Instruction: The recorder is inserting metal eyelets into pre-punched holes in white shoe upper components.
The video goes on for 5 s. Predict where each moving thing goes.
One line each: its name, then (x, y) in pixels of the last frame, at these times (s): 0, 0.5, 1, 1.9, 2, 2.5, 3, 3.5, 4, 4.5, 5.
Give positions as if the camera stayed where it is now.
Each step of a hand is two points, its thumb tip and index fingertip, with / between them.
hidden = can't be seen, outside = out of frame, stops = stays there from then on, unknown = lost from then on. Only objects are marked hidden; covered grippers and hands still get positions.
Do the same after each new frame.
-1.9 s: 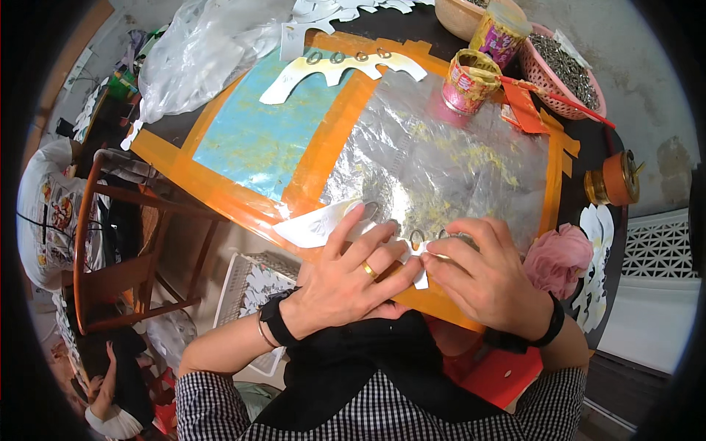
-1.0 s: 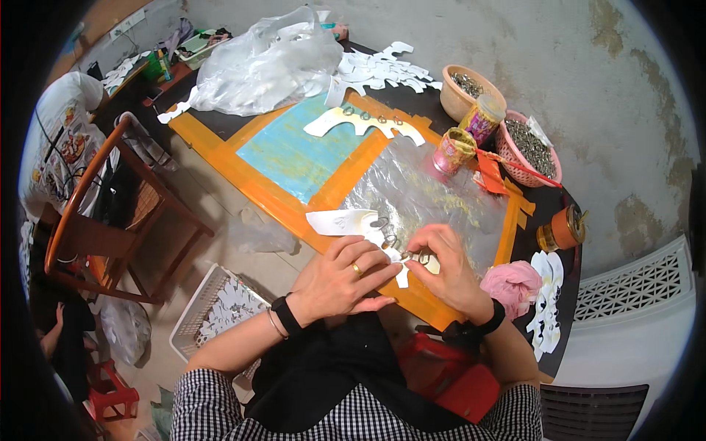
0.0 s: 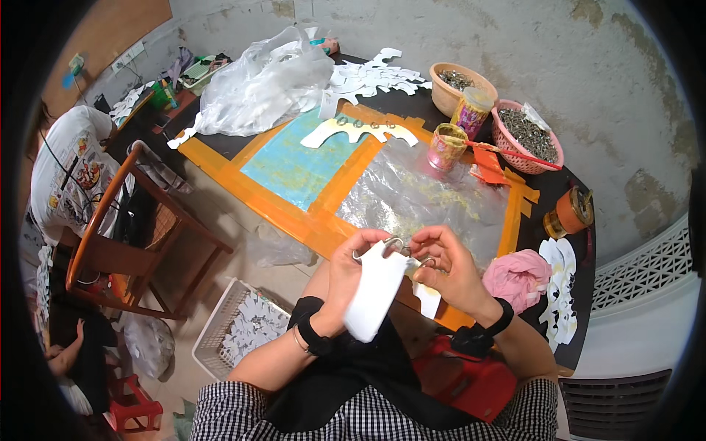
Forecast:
white scalloped shoe upper piece with metal ring eyelets: (386, 270) (385, 245) (383, 249) (404, 239) (404, 241) (399, 245) (407, 237) (399, 243) (395, 239) stops
left hand: (396, 257)/(389, 236) (390, 242)/(402, 239) (397, 253)/(396, 239) (420, 279)/(407, 282) (425, 282)/(403, 289) (414, 263)/(409, 276) (415, 264)/(414, 264) (424, 269)/(422, 262) (420, 265)/(395, 238) (413, 263)/(391, 235) (414, 259)/(386, 232)
right hand: (409, 272)/(414, 244) (406, 273)/(415, 276) (409, 271)/(412, 276) (419, 254)/(419, 262) (421, 254)/(421, 263) (435, 239)/(420, 247) (432, 247)/(428, 244) (425, 257)/(421, 252) (428, 254)/(415, 245) (428, 254)/(433, 246) (429, 255)/(431, 247)

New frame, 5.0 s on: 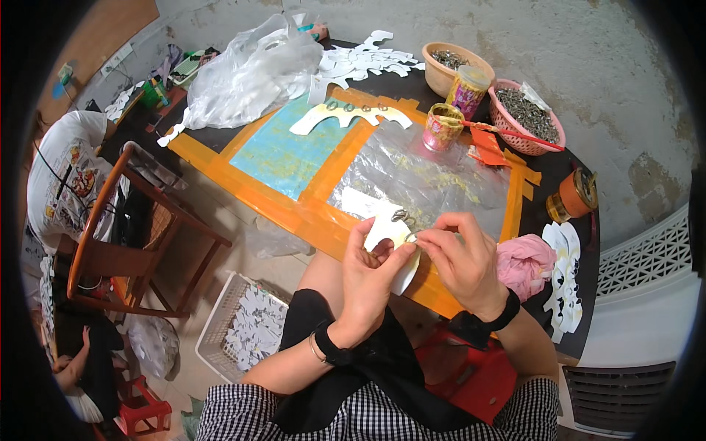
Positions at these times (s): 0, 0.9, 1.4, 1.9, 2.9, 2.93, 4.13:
white scalloped shoe upper piece with metal ring eyelets: (387, 225) (392, 235) (383, 245) (373, 231) (371, 237) stops
left hand: (412, 247)/(382, 219) (364, 203)/(364, 187) (343, 216)/(345, 181) (413, 267)/(426, 225) (410, 268)/(414, 262) (410, 268)/(415, 262) (395, 284)/(417, 270)
right hand: (427, 243)/(428, 234) (428, 262)/(434, 256) (422, 258)/(427, 253) (425, 263)/(430, 258) (432, 277)/(435, 268) (433, 276)/(435, 267) (438, 272)/(442, 266)

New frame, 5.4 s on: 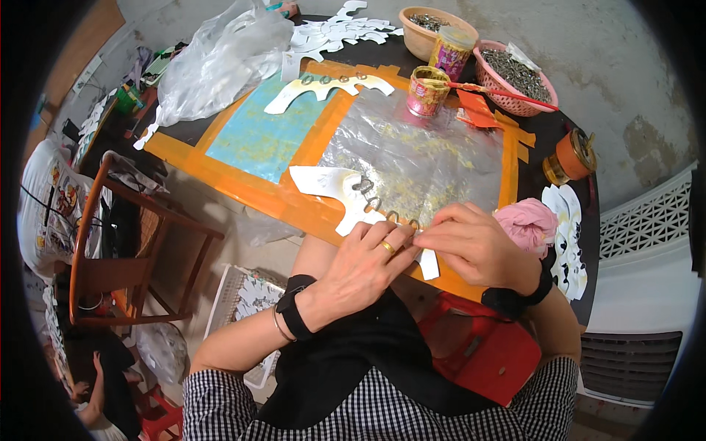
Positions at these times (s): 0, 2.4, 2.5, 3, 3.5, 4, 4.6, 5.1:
left hand: (386, 267)/(419, 243) (400, 236)/(391, 228) (398, 236)/(391, 228) (392, 237)/(389, 224) (391, 229)/(391, 215) (389, 240)/(409, 224) (387, 257)/(403, 238) (394, 265)/(404, 243)
right hand: (446, 250)/(424, 239) (432, 265)/(416, 242) (432, 264)/(417, 242) (434, 263)/(417, 240) (435, 265)/(419, 243) (439, 252)/(428, 240) (426, 249)/(425, 238) (426, 260)/(425, 248)

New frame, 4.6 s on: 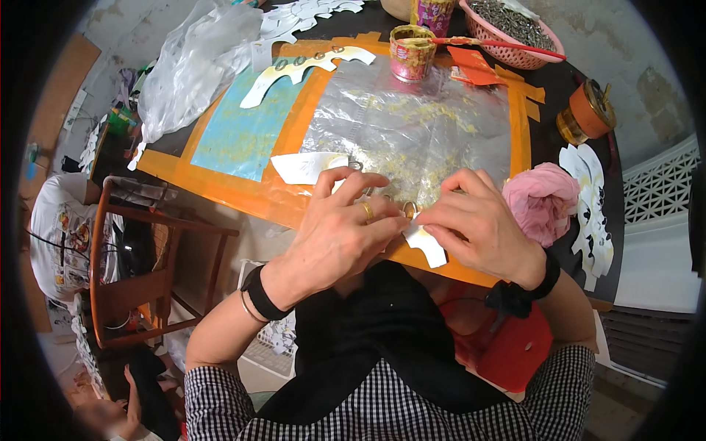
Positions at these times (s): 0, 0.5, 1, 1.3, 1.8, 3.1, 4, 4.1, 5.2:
white scalloped shoe upper piece with metal ring eyelets: (355, 201) (353, 194) (358, 189) (367, 217) (360, 264) (374, 252) (370, 262) (360, 260) (374, 278)
left hand: (389, 244)/(404, 222) (398, 251)/(405, 226) (403, 260)/(397, 222) (376, 279)/(353, 251) (387, 307)/(374, 270) (386, 316)/(375, 271) (375, 303)/(381, 293) (370, 296)/(378, 285) (368, 304)/(387, 302)
right hand: (432, 231)/(428, 219) (433, 244)/(429, 230) (424, 221)/(425, 199) (411, 251)/(416, 230) (393, 310)/(392, 278) (388, 297)/(407, 288) (386, 305)/(397, 295) (389, 304)/(399, 292) (385, 327)/(392, 312)

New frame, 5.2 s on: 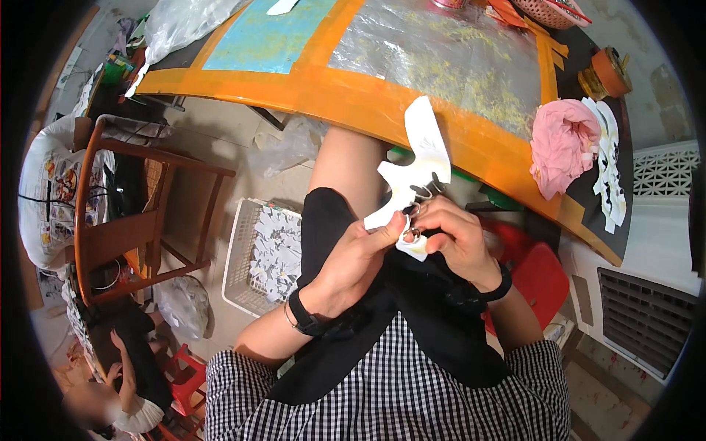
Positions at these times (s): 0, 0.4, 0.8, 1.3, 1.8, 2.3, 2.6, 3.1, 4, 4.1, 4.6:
white scalloped shoe upper piece with metal ring eyelets: (405, 190) (401, 192) (397, 188) (385, 185) (387, 184) (380, 190) (386, 196) (378, 204) (393, 207) stops
left hand: (399, 216)/(416, 219) (401, 212)/(416, 215) (387, 206)/(410, 204) (398, 214)/(407, 216) (380, 198)/(409, 219) (397, 224)/(398, 231) (397, 218)/(407, 221) (399, 223)/(405, 226) (404, 233)/(404, 226) (403, 231)/(404, 225) (398, 231)/(409, 228)
right hand: (415, 246)/(420, 231) (432, 240)/(421, 230) (405, 246)/(420, 236) (395, 249)/(411, 239) (404, 243)/(420, 231) (410, 233)/(418, 228) (411, 234)/(422, 235) (431, 229)/(408, 215) (407, 201)/(399, 203) (413, 207)/(401, 206) (406, 192)/(402, 201)

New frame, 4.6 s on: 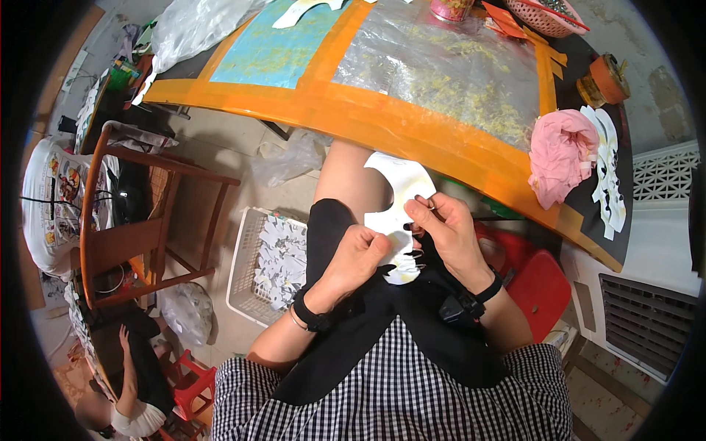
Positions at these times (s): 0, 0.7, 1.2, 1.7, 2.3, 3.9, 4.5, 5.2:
white scalloped shoe upper piece with metal ring eyelets: (395, 223) (405, 225) (397, 214) (396, 222) (377, 207) (406, 231) (415, 246) (415, 251)
left hand: (400, 242)/(411, 239) (417, 255)/(419, 240) (409, 232)/(406, 224) (402, 230)/(409, 225) (378, 187)/(392, 195) (426, 240)/(430, 240) (417, 221)/(424, 248) (412, 211)/(427, 218)
right hand: (408, 204)/(404, 213) (424, 197)/(423, 206) (414, 205)/(418, 217) (423, 200)/(403, 214) (401, 240)/(396, 229) (422, 206)/(427, 226) (428, 256)/(431, 259) (424, 271)/(427, 270)

